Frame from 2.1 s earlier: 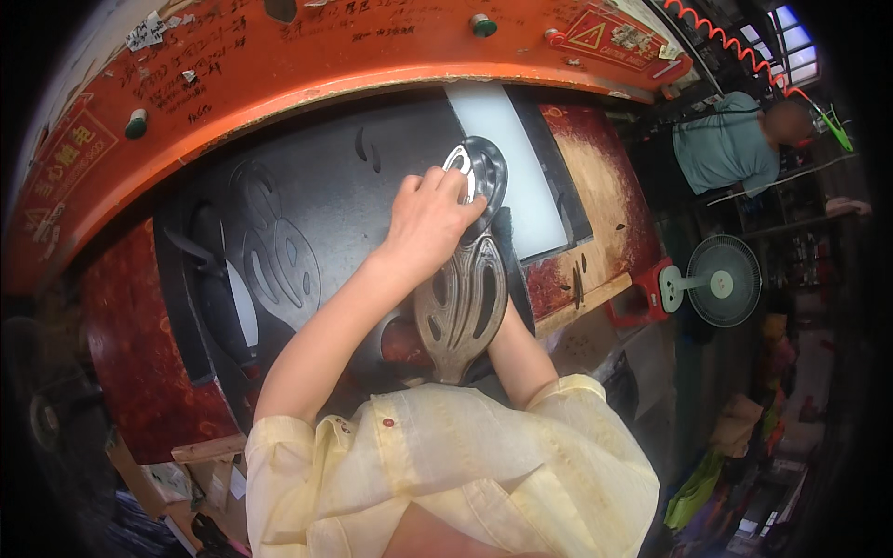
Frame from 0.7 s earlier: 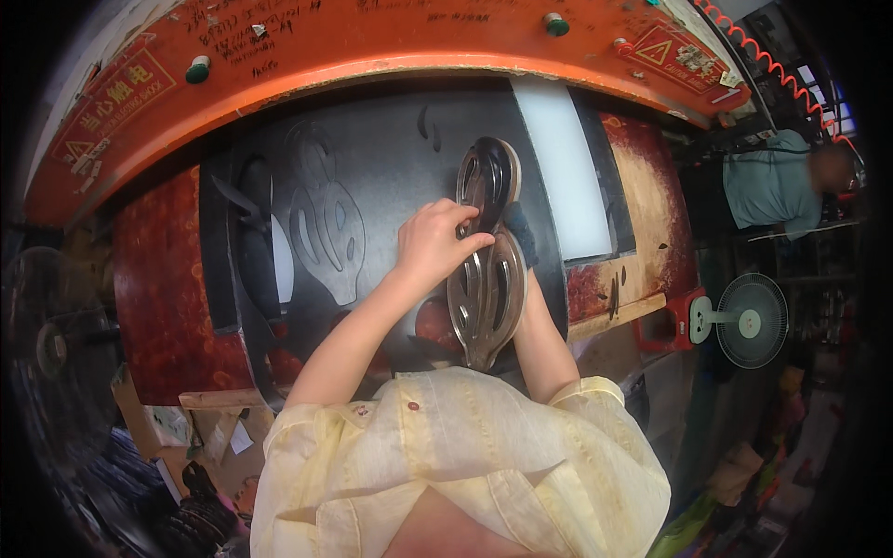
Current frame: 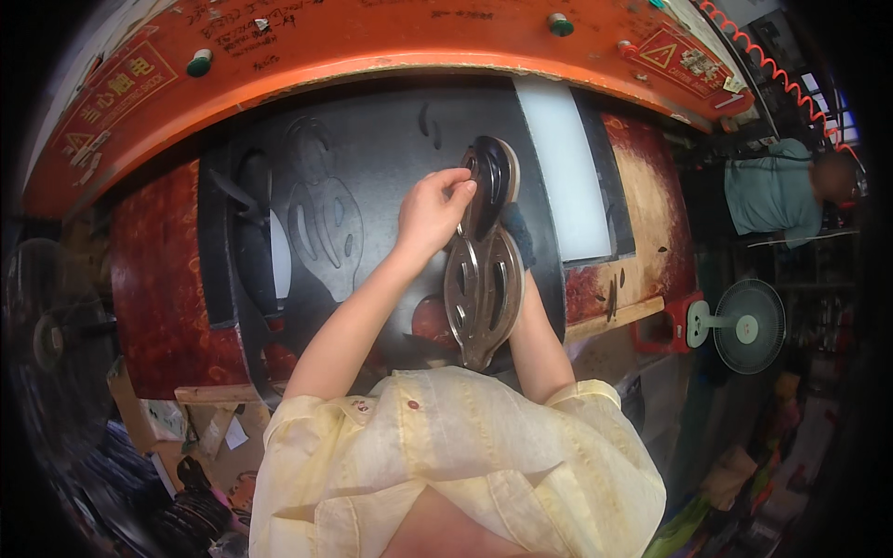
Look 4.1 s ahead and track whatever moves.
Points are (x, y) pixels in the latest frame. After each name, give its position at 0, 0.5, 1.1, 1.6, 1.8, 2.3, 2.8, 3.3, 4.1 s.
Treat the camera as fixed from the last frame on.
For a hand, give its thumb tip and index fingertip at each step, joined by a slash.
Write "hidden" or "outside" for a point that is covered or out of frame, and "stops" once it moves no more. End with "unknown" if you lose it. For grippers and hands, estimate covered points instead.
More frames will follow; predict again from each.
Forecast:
sandal-shaped cutting die with pale backing: (484, 257) (483, 258) (482, 258) (481, 259) (481, 259) (478, 258) (541, 206) (542, 174) (536, 149)
black slotted leather cutout: (484, 186) (490, 184) (486, 190) (491, 188) (486, 185) (474, 185) (101, 333) (129, 467) (276, 525)
left hand: (473, 187)/(466, 177) (479, 198)/(475, 183) (459, 156)/(442, 140) (461, 170)/(458, 156) (478, 192)/(466, 191) (473, 192)/(472, 206) (270, 223)/(284, 225) (238, 327)/(240, 326) (286, 525)/(292, 509)
right hand: (469, 222)/(452, 211) (466, 225)/(451, 214) (467, 234)/(453, 223) (467, 237)/(454, 227) (467, 233)/(454, 223) (466, 234)/(453, 225) (524, 172)/(521, 159) (505, 154)/(526, 133) (479, 197)/(502, 183)

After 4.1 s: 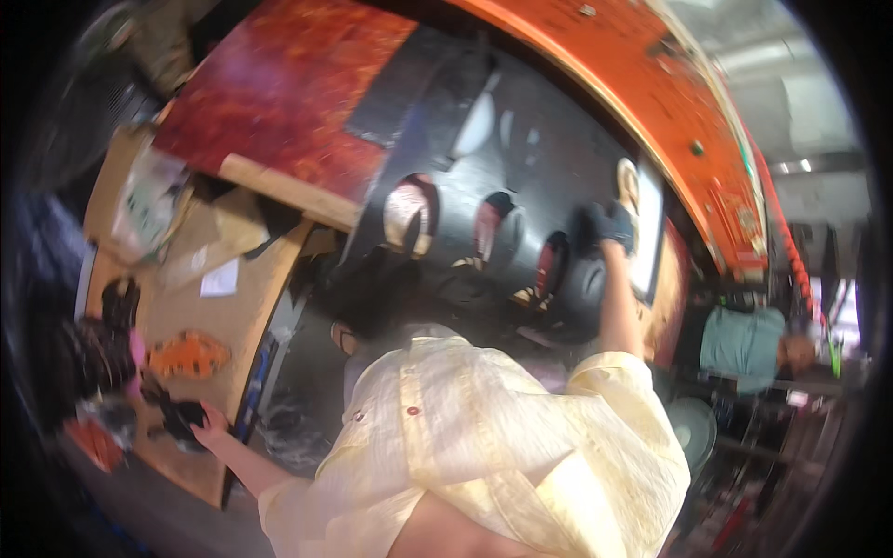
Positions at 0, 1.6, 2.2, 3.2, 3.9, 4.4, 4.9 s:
sandal-shaped cutting die with pale backing: (628, 206) (648, 224) (574, 153) (559, 102) stops
large black leather sheet with cutouts: (516, 188) (516, 188) (499, 200) (489, 171) (486, 156) (502, 120) (503, 103)
black slotted leather cutout: (181, 418) (202, 391) stops
red sliding press table with white cutting pad: (474, 160) (474, 160) (474, 160) (474, 160) (469, 174) (502, 153) (511, 121)
left hand: (186, 424)/(199, 410) (574, 197)/(575, 185) (381, 191)/(358, 165) (374, 55)/(377, 66) (438, 204)/(426, 185) (460, 123)/(449, 99) (483, 80)/(470, 59)
right hand: (591, 209)/(603, 212) (658, 245)/(647, 222) (542, 170)/(574, 154) (614, 217)/(612, 226) (605, 209)/(608, 217) (675, 161)/(672, 163) (593, 182)/(609, 178)

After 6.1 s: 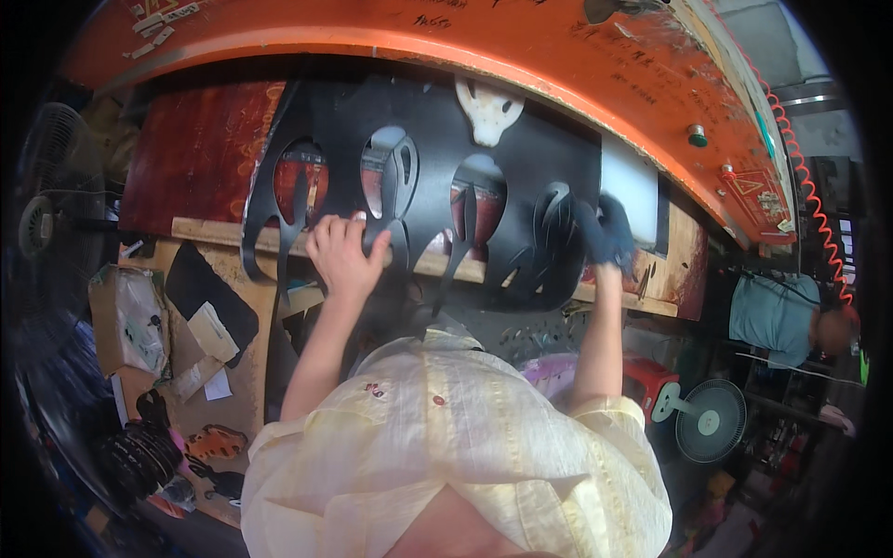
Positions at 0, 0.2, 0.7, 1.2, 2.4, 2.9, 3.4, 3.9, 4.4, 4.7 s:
sandal-shaped cutting die with pale backing: (488, 103) (490, 125) (494, 153) (483, 185) (593, 235) (600, 255) stops
large black leather sheet with cutouts: (433, 167) (409, 189) (389, 256) (411, 247) (444, 261) stops
red sliding press table with white cutting pad: (426, 188) (409, 211) (388, 235) (422, 250) stops
left hand: (382, 233)/(360, 224) (384, 279)/(358, 265) (383, 339)/(359, 326) (362, 345)/(350, 342) (437, 289)/(427, 227) (440, 299)/(455, 270) (436, 249)/(435, 226) (442, 281)/(453, 260) stops
right hand: (580, 205)/(602, 198) (484, 141)/(540, 109) (441, 167)/(501, 125) (579, 184)/(602, 175) (630, 229)/(593, 197) (537, 265)/(565, 204) (494, 229)/(493, 204) (466, 309)/(473, 249) (462, 310)/(467, 246) (457, 304)/(464, 245)

